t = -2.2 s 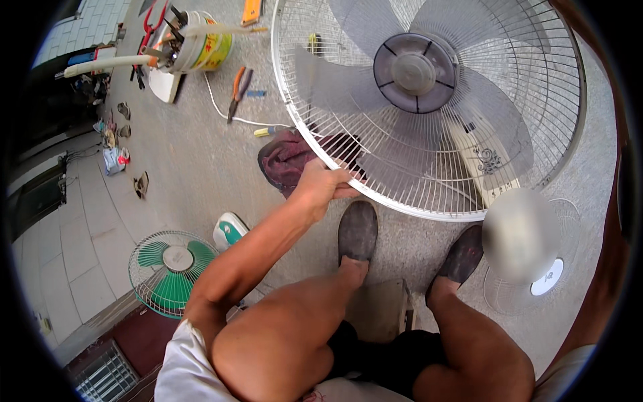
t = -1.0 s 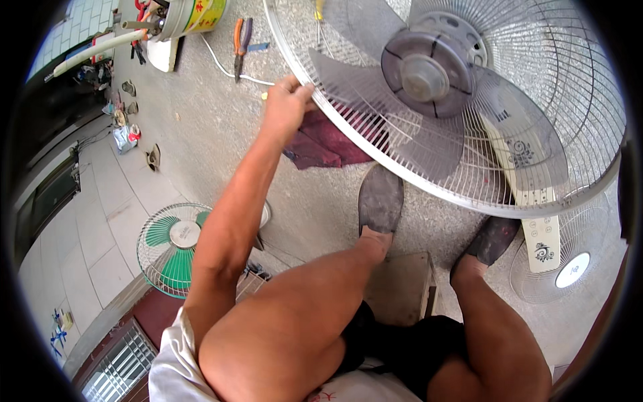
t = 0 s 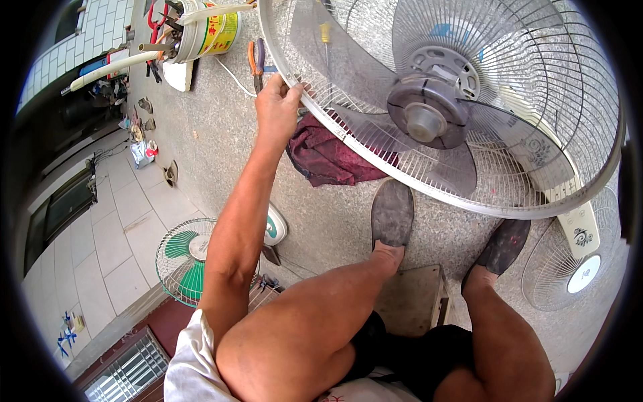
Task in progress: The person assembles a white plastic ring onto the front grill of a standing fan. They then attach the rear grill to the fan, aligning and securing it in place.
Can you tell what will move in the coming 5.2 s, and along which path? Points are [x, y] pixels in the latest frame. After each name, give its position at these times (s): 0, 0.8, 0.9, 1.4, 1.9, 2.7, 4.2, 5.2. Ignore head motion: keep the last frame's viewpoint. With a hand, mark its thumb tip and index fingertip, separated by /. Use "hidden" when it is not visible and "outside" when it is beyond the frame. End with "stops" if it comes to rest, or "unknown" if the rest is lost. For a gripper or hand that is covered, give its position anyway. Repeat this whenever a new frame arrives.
white fan with gray blades, wire guard and plastic rim: [440, 94] [437, 100] [438, 100] [435, 103] [485, 94] [500, 89] [487, 97] [499, 111]
left hand: [299, 87]/[300, 80] [281, 76]/[282, 67] [280, 71]/[281, 63] [267, 41]/[269, 38] [300, 28]/outside outside outside [250, 4]/outside

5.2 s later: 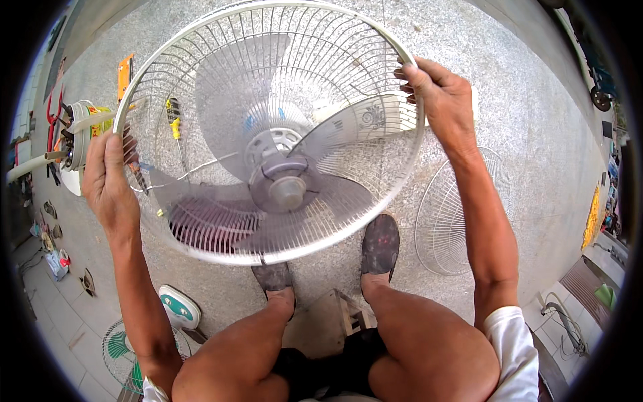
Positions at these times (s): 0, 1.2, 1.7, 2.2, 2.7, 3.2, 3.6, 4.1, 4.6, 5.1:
white fan with gray blades, wire guard and plastic rim: [279, 163] [294, 192] [298, 195] [296, 203] [303, 207] [302, 206] [303, 207] [310, 209] [307, 207] [302, 199]
left hand: [114, 137]/[122, 128] [190, 71]/[182, 72] [205, 59]/[192, 71] [223, 64]/[214, 64] [230, 62]/[221, 61] [233, 65]/[222, 62] [234, 65]/[221, 63] [243, 65]/[227, 64] [228, 75]/[217, 76] [209, 76]/[202, 80]
right hand: [405, 70]/[401, 63] [297, 37]/[304, 29] [265, 34]/[279, 37] [260, 46]/[283, 48] [269, 49]/[285, 45] [271, 51]/[280, 47] [262, 52]/[277, 50] [267, 61]/[288, 52] [301, 52]/[301, 44] [356, 64]/[357, 68]

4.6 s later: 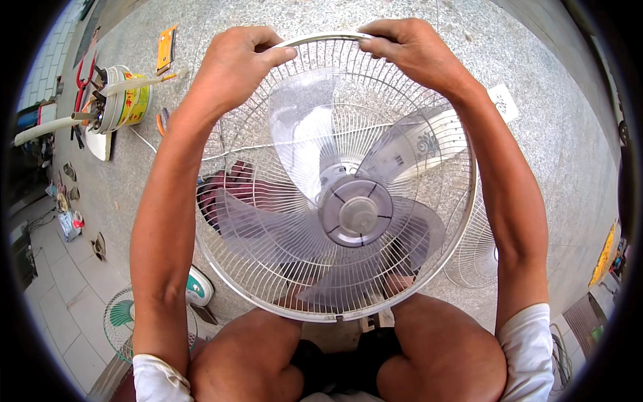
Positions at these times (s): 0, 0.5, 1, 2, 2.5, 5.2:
white fan with gray blades, wire guard and plastic rim: [352, 199] [346, 191] [343, 192] [320, 158] [313, 153] [357, 153]
left hand: [287, 54]/[274, 54] [264, 52]/[255, 56] [251, 64]/[240, 75] [191, 121]/[207, 131] [194, 130]/[206, 141] [205, 109]/[183, 83]
right hand: [365, 43]/[362, 35] [414, 64]/[413, 68] [426, 83]/[425, 82] [464, 157]/[459, 145] [468, 133]/[461, 127] [418, 182]/[414, 189]

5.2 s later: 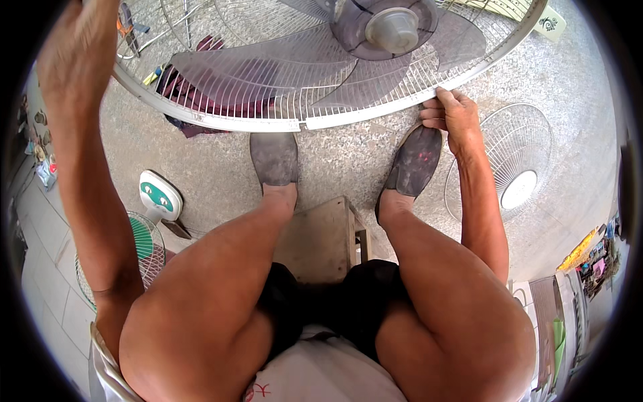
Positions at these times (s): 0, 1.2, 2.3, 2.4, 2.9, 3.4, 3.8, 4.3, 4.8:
white fan with gray blades, wire guard and plastic rim: [377, 20] [355, 10] [309, 1] [324, 3] outside outside outside outside outside
wire fan grill with white center cap: [505, 175] [505, 175] [505, 175] [505, 175] [506, 173] [494, 166] [488, 161] stops
right hand: [440, 88]/[431, 95] [397, 102]/[390, 114] [444, 87]/[439, 88] [448, 88]/[440, 92] [521, 179]/[532, 192] [523, 193]/[522, 201] [513, 204]/[503, 209] [515, 218]/[498, 216] [516, 217]/[497, 214]

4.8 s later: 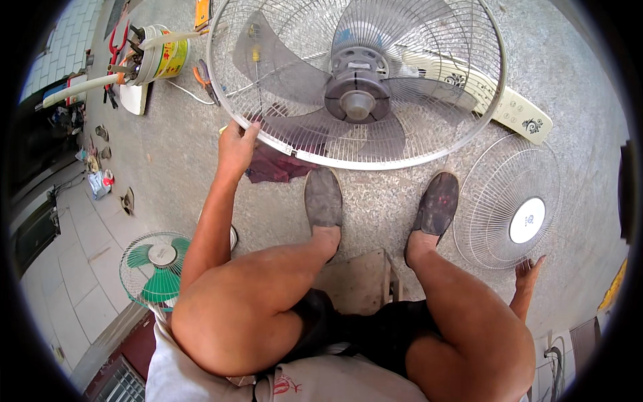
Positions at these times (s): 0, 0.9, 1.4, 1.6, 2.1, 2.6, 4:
white fan with gray blades, wire guard and plastic rim: [359, 78] [360, 78] [356, 82] [355, 83] [352, 84] [360, 84] [362, 48]
wire fan grill with white center cap: [513, 209] [518, 215] [516, 216] [515, 218] [519, 220] [537, 267] [366, 102]
left hand: [256, 122]/[253, 122] [247, 124]/[245, 118] [225, 109]/[220, 95] [224, 107]/[221, 94] [226, 108]/[224, 96] [225, 108]/[224, 95] [209, 68]/[214, 51]
right hand: [546, 255]/[528, 259] [538, 254]/[529, 253] [536, 255]/[526, 257] [536, 256]/[530, 258] [530, 257]/[532, 257] [411, 243]/[417, 245] [519, 86]/[489, 82]

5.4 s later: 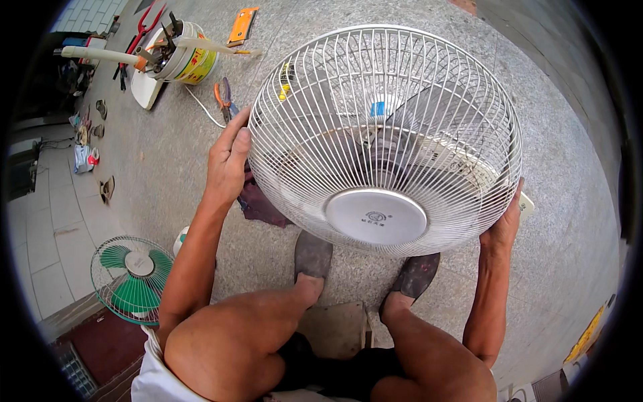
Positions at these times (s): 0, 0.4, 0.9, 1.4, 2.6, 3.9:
left hand: [247, 130]/[246, 109] [253, 136]/[249, 111] [255, 136]/[249, 109] [256, 141]/[250, 112] [285, 206]/[290, 197] [273, 206]/[276, 198]
right hand: [518, 181]/[496, 169] [517, 188]/[496, 175] [512, 189]/[494, 175] [516, 189]/[500, 173] [517, 190]/[504, 177] [499, 191]/[497, 175]

